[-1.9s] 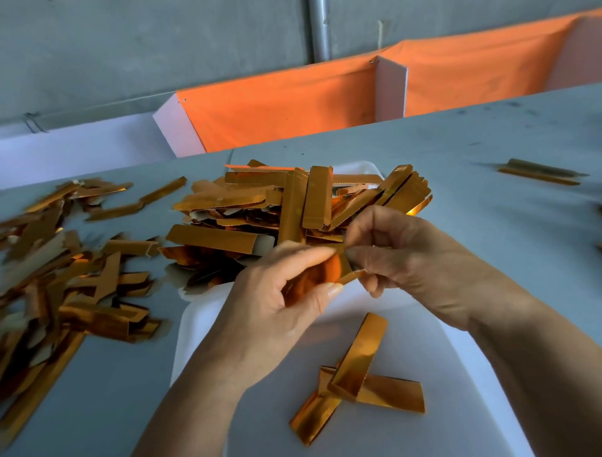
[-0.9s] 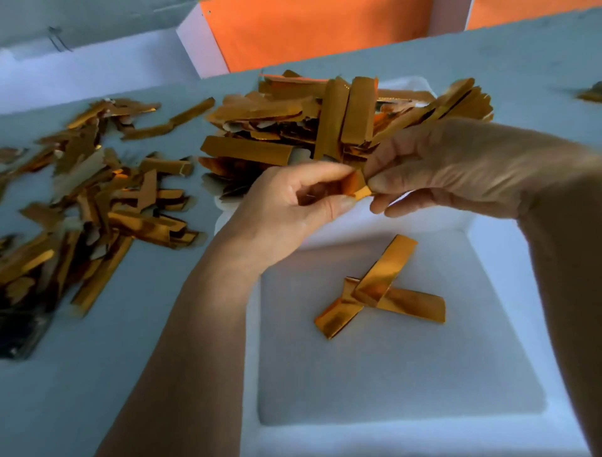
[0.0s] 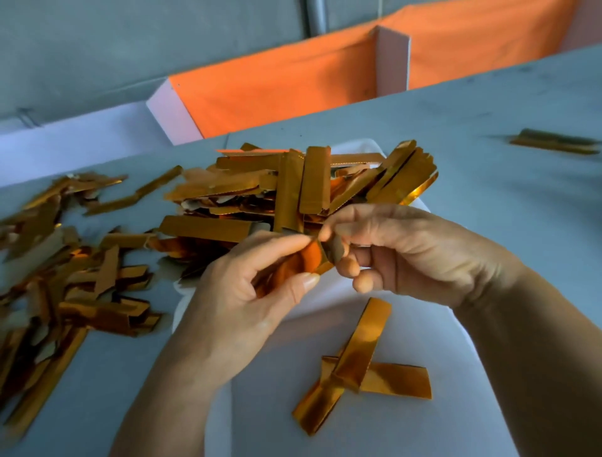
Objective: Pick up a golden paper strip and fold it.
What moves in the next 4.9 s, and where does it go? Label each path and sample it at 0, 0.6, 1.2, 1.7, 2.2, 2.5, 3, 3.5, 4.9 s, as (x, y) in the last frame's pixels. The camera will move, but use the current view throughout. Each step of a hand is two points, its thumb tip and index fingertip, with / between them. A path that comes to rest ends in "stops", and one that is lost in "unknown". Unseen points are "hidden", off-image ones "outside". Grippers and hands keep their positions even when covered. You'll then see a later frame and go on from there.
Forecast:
golden paper strip: (299, 263) (299, 271) (301, 269) (312, 261) (316, 253) (341, 289) (334, 307) stops
golden paper strip: hidden hidden hidden hidden hidden hidden (381, 152) (295, 194) (317, 254)
golden paper strip with white tab: hidden hidden hidden hidden hidden hidden (388, 142) (296, 160) (265, 205)
left hand: (314, 279)/(317, 231) (327, 284)/(332, 243) (328, 281)/(330, 246) (315, 275)/(323, 235) (320, 269)/(323, 236) (366, 308)/(359, 275) (308, 243)/(317, 226) (266, 235)/(274, 224) (327, 258)/(312, 210)
right hand: (332, 233)/(320, 239) (333, 258)/(326, 248) (326, 254)/(327, 249) (325, 236)/(317, 246) (322, 226)/(325, 243) (355, 189)/(371, 195) (344, 195)/(348, 194) (267, 269)/(269, 287) (330, 199)/(338, 217)

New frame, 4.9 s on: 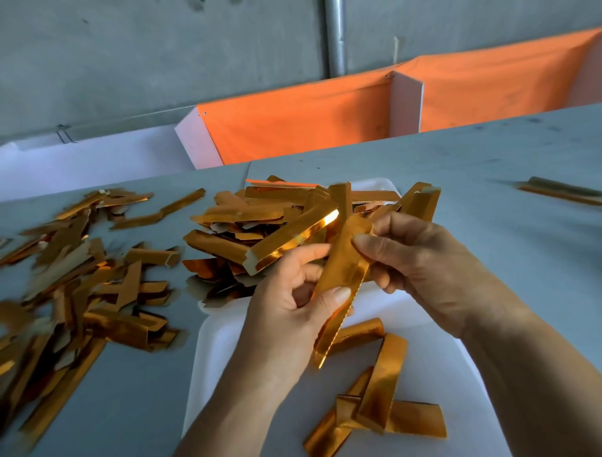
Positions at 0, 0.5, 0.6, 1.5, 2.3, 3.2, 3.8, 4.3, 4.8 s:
golden paper strip: (339, 285) (344, 269) (345, 278) (353, 277) (351, 287) (358, 285) (352, 278) (352, 282) (354, 284)
left hand: (347, 290)/(336, 245) (339, 271)/(351, 243) (339, 274)/(354, 251) (367, 303)/(352, 233) (339, 327)/(340, 275) (335, 297)/(360, 259) (347, 288)/(351, 252) (348, 294)/(351, 256) (353, 293)/(356, 253)
right hand: (354, 237)/(360, 253) (369, 220)/(346, 234) (366, 234)/(352, 245) (384, 264)/(362, 264) (366, 290)/(362, 294) (370, 278)/(363, 277) (387, 259)/(356, 265) (381, 260)/(367, 269) (374, 270)/(369, 269)

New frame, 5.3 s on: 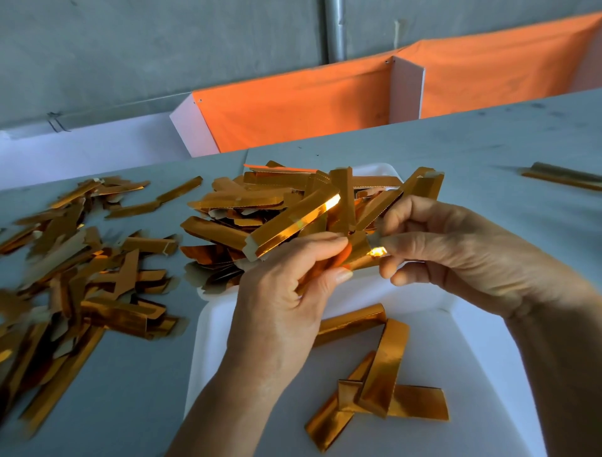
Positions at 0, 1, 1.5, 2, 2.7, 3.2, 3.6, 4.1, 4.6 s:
golden paper strip: (346, 257) (347, 259) (348, 259) (353, 264) (346, 263) (355, 262) (358, 263) (361, 264) (363, 265)
left hand: (346, 266)/(349, 237) (347, 269)/(350, 242) (343, 272)/(346, 244) (350, 275)/(351, 247) (355, 268)/(351, 243) (351, 270)/(350, 246) (351, 275)/(353, 249) (351, 273)/(359, 247) (360, 274)/(364, 247)
right hand: (392, 251)/(388, 238) (379, 261)/(379, 241) (375, 241)/(369, 239) (374, 249)/(377, 247) (371, 254)/(374, 241) (381, 244)/(378, 244) (378, 242)/(367, 236) (380, 247)/(371, 241) (379, 238)/(373, 244)

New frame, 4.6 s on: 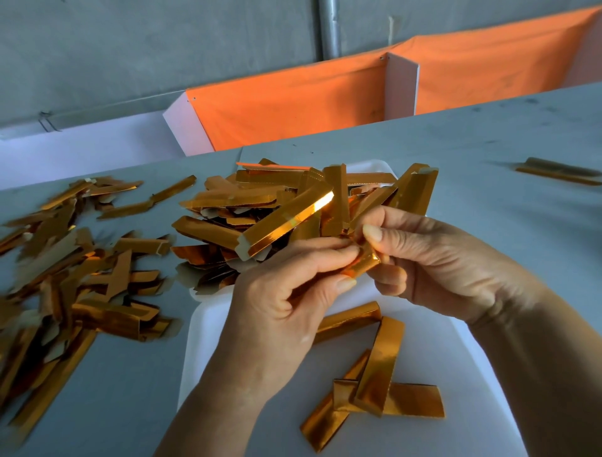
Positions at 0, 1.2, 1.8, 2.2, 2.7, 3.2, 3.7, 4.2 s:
golden paper strip: (356, 264) (326, 214) (315, 249) (327, 253) (339, 266) (347, 260) (352, 284) (342, 269)
left hand: (352, 273)/(356, 245) (347, 257)/(324, 180) (309, 243)/(331, 237) (321, 247)/(337, 203) (344, 261)/(350, 208) (361, 274)/(355, 206) (350, 272)/(363, 277) (378, 277)/(358, 244)
right hand: (371, 236)/(365, 242) (360, 260)/(363, 245) (329, 230)/(336, 221) (333, 237)/(337, 235) (346, 249)/(343, 250) (360, 260)/(344, 261) (352, 260)/(350, 263) (355, 237)/(349, 248)

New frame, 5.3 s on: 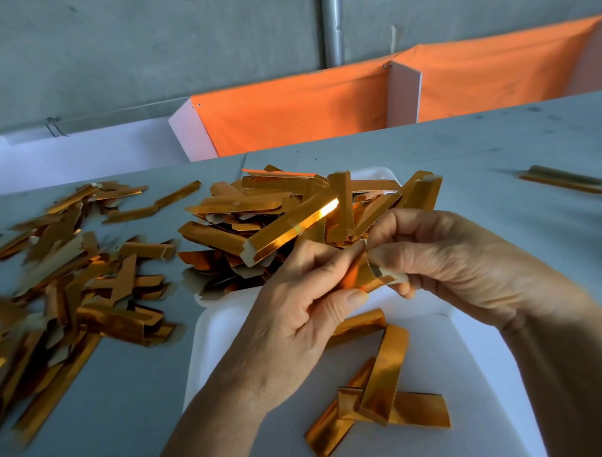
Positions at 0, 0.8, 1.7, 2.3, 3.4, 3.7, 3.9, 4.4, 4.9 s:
golden paper strip: (356, 276) (348, 275) (334, 283) (334, 282) (340, 274) (350, 283) (354, 312) (345, 352) (345, 352)
golden paper strip: (424, 195) (424, 195) (424, 195) (424, 195) (424, 195) (424, 195) (424, 195) (401, 212) (321, 228)
left hand: (371, 287)/(378, 238) (362, 285)/(368, 232) (370, 292)/(358, 267) (366, 283)/(360, 265) (358, 282)/(364, 256) (374, 294)/(362, 262) (391, 327)/(378, 272) (348, 300)/(362, 278) (314, 251)/(313, 215)
right hand: (367, 264)/(369, 262) (355, 273)/(372, 266) (372, 274)/(368, 256) (360, 272)/(367, 258) (377, 256)/(352, 254) (369, 234)/(365, 244) (452, 198)/(439, 199) (383, 234)/(388, 239) (344, 256)/(343, 241)

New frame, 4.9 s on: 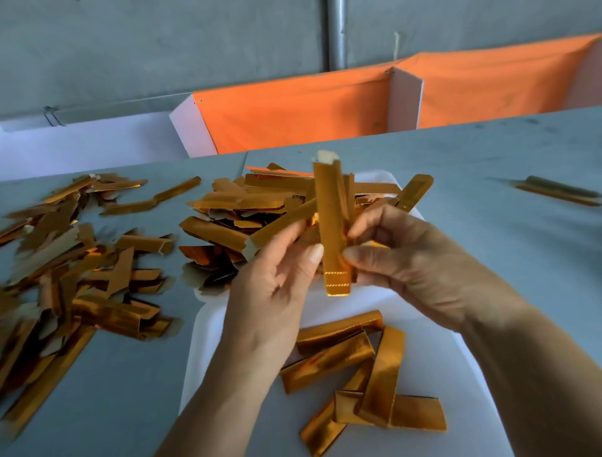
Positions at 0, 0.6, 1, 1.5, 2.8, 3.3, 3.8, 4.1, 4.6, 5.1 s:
golden paper strip: (332, 226) (344, 261) (334, 233) (345, 231) (353, 225) (346, 256) (345, 252) (358, 253) (369, 272) (361, 284)
left hand: (319, 249)/(319, 215) (332, 264)/(345, 255) (337, 262)/(345, 246) (361, 272)/(331, 200) (351, 269)/(358, 219) (342, 260)/(352, 254) (367, 277)/(339, 209) (357, 285)/(345, 235) (372, 289)/(376, 223) (334, 328)/(347, 267)
right hand: (348, 256)/(348, 241) (364, 228)/(354, 236) (378, 214)/(371, 217) (360, 230)/(361, 216) (399, 198)/(380, 215) (379, 216)/(364, 232) (374, 226)/(370, 222) (379, 247)/(365, 244) (380, 271)/(376, 274) (388, 282)/(356, 290)

